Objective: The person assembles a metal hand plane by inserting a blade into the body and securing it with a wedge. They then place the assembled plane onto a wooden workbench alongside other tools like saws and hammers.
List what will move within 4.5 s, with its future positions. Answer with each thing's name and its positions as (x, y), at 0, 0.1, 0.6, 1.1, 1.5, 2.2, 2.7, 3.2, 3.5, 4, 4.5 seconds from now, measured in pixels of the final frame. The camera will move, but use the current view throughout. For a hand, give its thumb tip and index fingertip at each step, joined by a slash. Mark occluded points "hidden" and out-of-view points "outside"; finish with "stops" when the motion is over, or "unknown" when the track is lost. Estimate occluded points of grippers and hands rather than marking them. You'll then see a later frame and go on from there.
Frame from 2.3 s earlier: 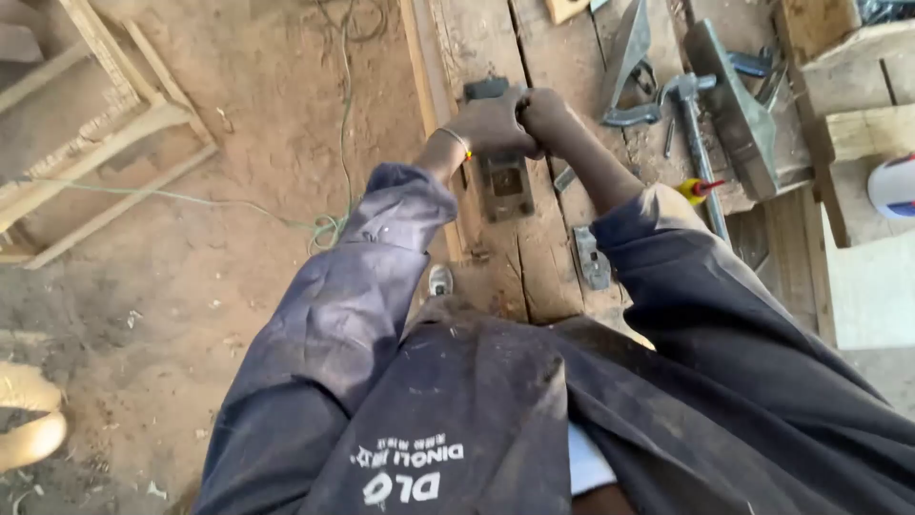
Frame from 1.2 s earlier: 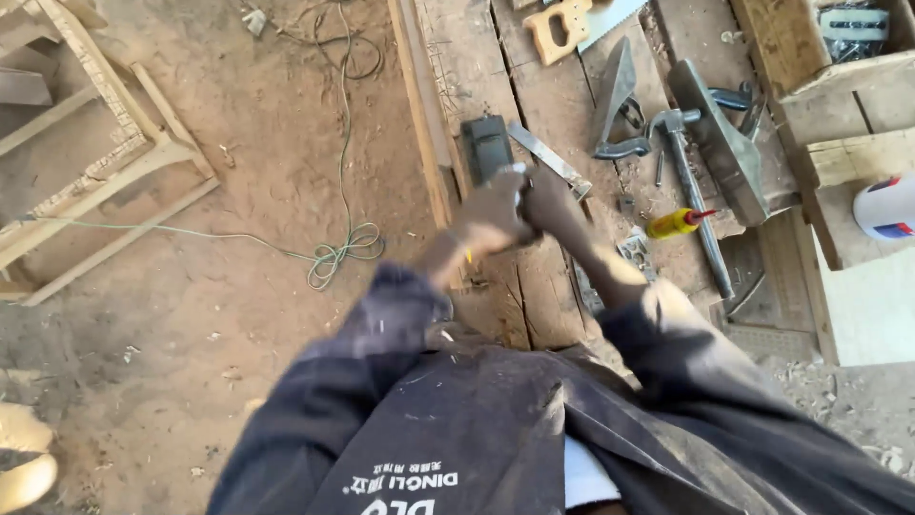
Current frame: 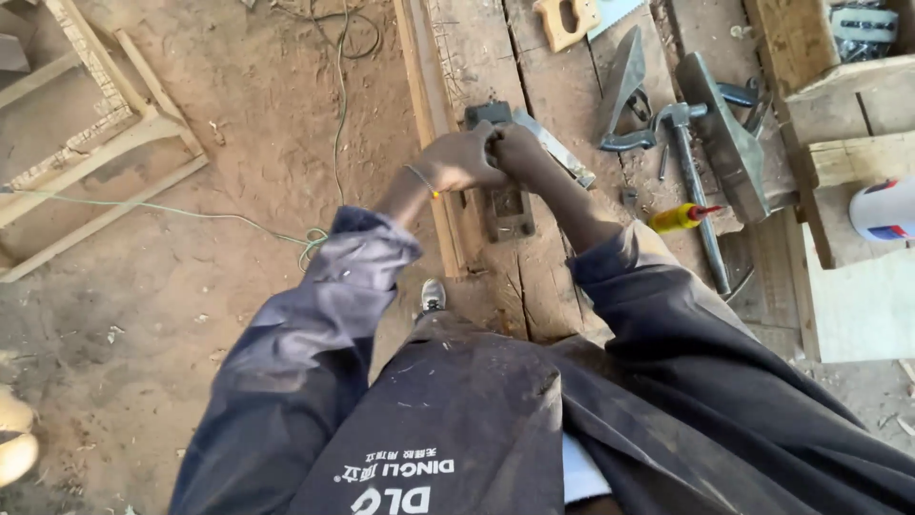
slotted steel plane blade: (479, 139) (476, 132) (500, 141) (494, 162) (495, 155) (491, 156) (492, 152) (496, 146) (505, 146) (518, 151) (524, 149)
left hand: (520, 191)/(493, 145) (503, 193)/(489, 144) (528, 224)/(514, 169) (508, 231)/(495, 195) (527, 225)/(508, 178) (531, 219)/(505, 173) (532, 216)/(505, 167) (526, 213)/(510, 164) (527, 215)/(518, 163) (514, 241)/(517, 194) (511, 242)/(504, 197)
right hand: (489, 152)/(487, 137) (482, 141)/(478, 130) (496, 162)/(490, 152) (508, 182)/(493, 145) (499, 167)/(490, 145) (502, 163)/(491, 149) (508, 156)/(495, 146) (517, 159)/(507, 146) (520, 159)/(515, 149) (514, 168)/(524, 139) (530, 158)/(555, 128)

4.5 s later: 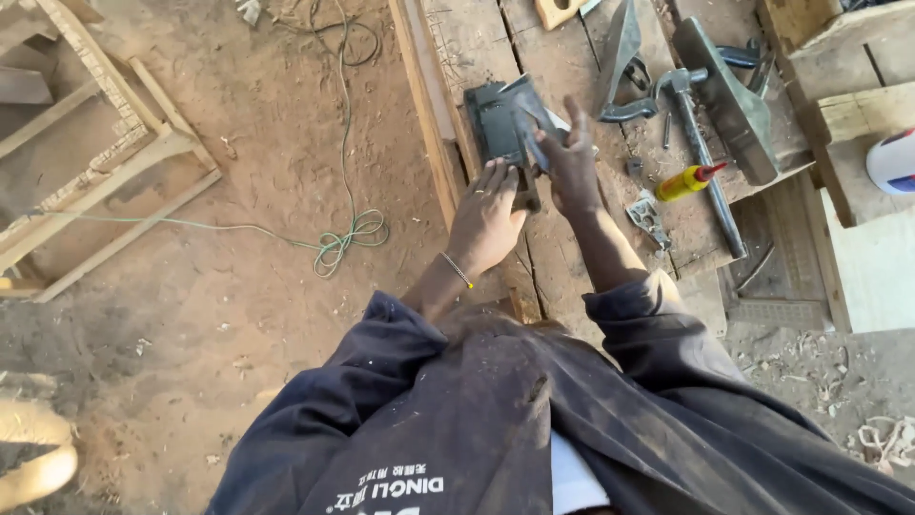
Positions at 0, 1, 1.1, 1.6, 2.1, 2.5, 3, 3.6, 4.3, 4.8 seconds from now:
slotted steel plane blade: (532, 120) (472, 37) (466, 6) outside outside outside outside (516, 2) (522, 11) outside
shiny metal lever cap: (646, 217) (646, 217) (646, 217) (646, 217) (646, 217) (646, 217) (646, 217) (646, 217) (658, 286) (595, 124)
left hand: (523, 213)/(514, 168) (452, 135)/(440, 89) (436, 113)/(426, 68) (385, 30)/outside outside outside outside (530, 2)/(535, 10) outside/(544, 6) outside
right hand: (538, 126)/(562, 97) (472, 77)/(482, 21) (467, 50)/outside outside outside outside outside outside (658, 297)/(670, 301) (593, 135)/(590, 149)

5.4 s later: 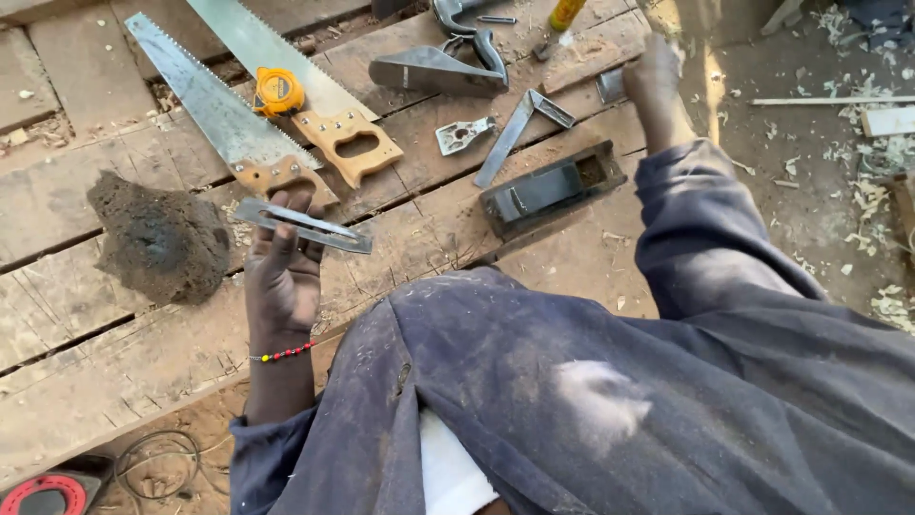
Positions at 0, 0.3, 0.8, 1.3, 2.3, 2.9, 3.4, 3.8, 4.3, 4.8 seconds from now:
slotted steel plane blade: (305, 226) (301, 215) (304, 214) (267, 225) (282, 200) (262, 212) (251, 253) (244, 268) (256, 239) (255, 276)
steel chip breaker plate with screw: (613, 86) (620, 83) (312, 157) (241, 265) (209, 283) (139, 341) outside (12, 391) (62, 381) (9, 385)
left hand: (288, 229)/(284, 197) (286, 219)/(287, 185) (269, 203)/(292, 183) (222, 226)/(244, 206) (262, 254)/(230, 230) (204, 253)/(216, 222) (208, 287)/(208, 249) (208, 295)/(193, 228) (212, 288)/(209, 275) (195, 297)/(196, 224)
right hand: (641, 78)/(642, 47) (627, 77)/(642, 78) (369, 155)/(367, 143) (305, 198)/(307, 201) (322, 196)/(316, 186) (284, 257)/(283, 202) (285, 290)/(271, 230) (273, 299)/(260, 239) (285, 247)/(279, 244) (285, 259)/(294, 276)

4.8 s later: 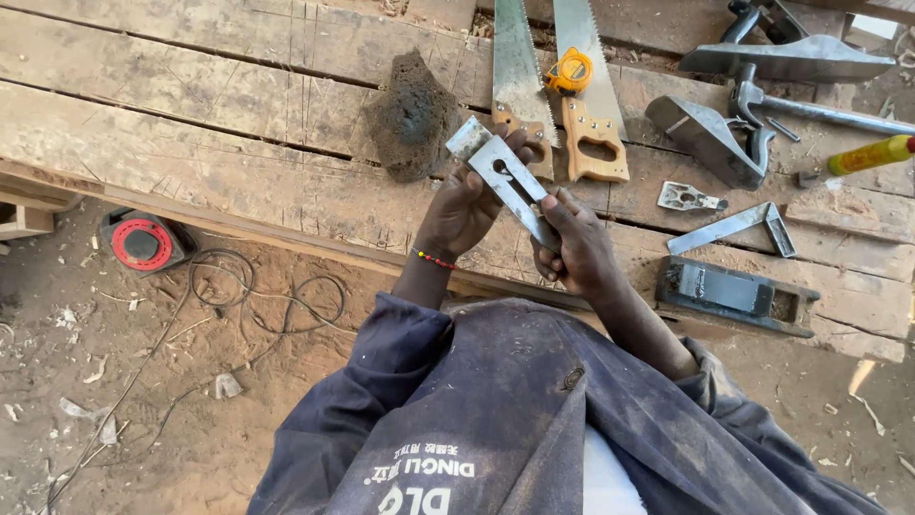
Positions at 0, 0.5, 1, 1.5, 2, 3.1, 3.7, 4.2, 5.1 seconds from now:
slotted steel plane blade: (516, 190) (516, 194) (518, 198) (522, 192) (526, 191) (552, 186) stops
steel chip breaker plate with screw: (470, 142) (467, 142) (470, 146) (479, 153) (481, 153) (490, 166) stops
left hand: (475, 174)/(503, 126) (466, 171)/(494, 123) (481, 183)/(506, 129) (494, 189)/(510, 135) (500, 193)/(512, 141) (473, 190)/(491, 158) (477, 183)/(494, 155) (471, 186)/(483, 167) (476, 189)/(486, 165)
right hand: (550, 194)/(539, 211) (549, 198)/(545, 218) (550, 200)/(542, 217) (516, 223)/(550, 182) (525, 218)/(556, 184) (581, 197)/(545, 198) (584, 188)/(542, 212) (586, 190)/(536, 211) (585, 196)/(539, 207)

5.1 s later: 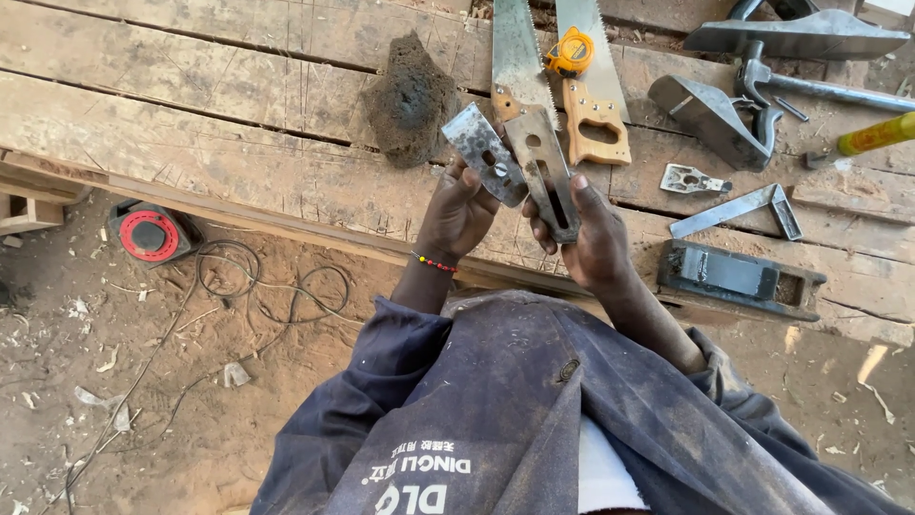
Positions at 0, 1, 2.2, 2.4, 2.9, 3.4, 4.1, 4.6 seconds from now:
slotted steel plane blade: (543, 173) (518, 178) (515, 181) (514, 181) (516, 176) (519, 175) (521, 173) (545, 147)
steel chip breaker plate with screw: (485, 153) (469, 141) (465, 139) (471, 141) (481, 147) (486, 146) hidden hidden
left hand: (471, 173)/(482, 148) (489, 181)/(500, 138) (481, 179)/(496, 124) (494, 189)/(507, 130) (511, 196)/(523, 140) (521, 197)/(532, 140) (525, 196)/(534, 141) (559, 176)/(542, 117)
right hand: (580, 178)/(534, 190) (515, 215)/(540, 165) (513, 214)/(540, 166) (517, 212)/(543, 166) (518, 212)/(545, 166) (519, 211)/(549, 169) (520, 209)/(550, 167) (544, 206)/(540, 160)

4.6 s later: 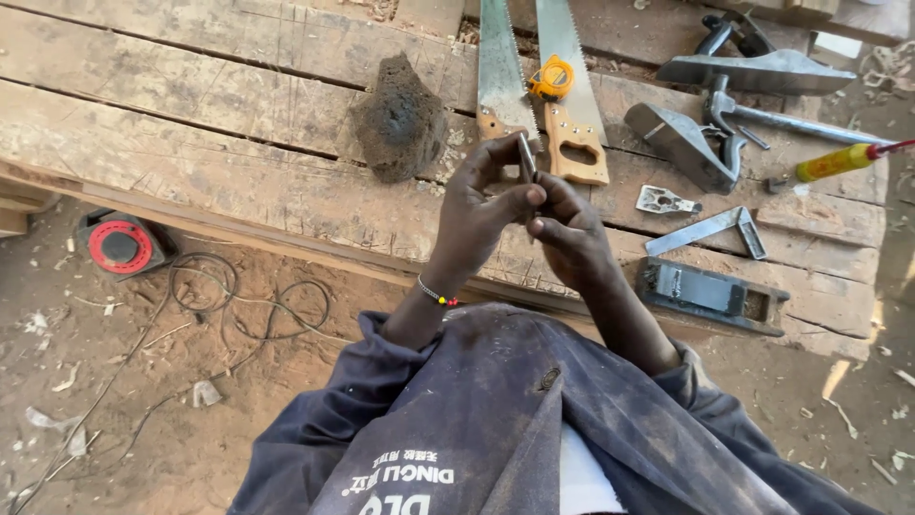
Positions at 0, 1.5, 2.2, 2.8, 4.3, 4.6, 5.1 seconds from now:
slotted steel plane blade: (529, 164) (564, 175) stops
left hand: (542, 192)/(527, 136) (609, 183)/(552, 142) stops
right hand: (528, 221)/(523, 177) (552, 214)/(552, 166) (561, 224)/(559, 179) (555, 226)/(552, 183) (555, 235)/(550, 196) stops

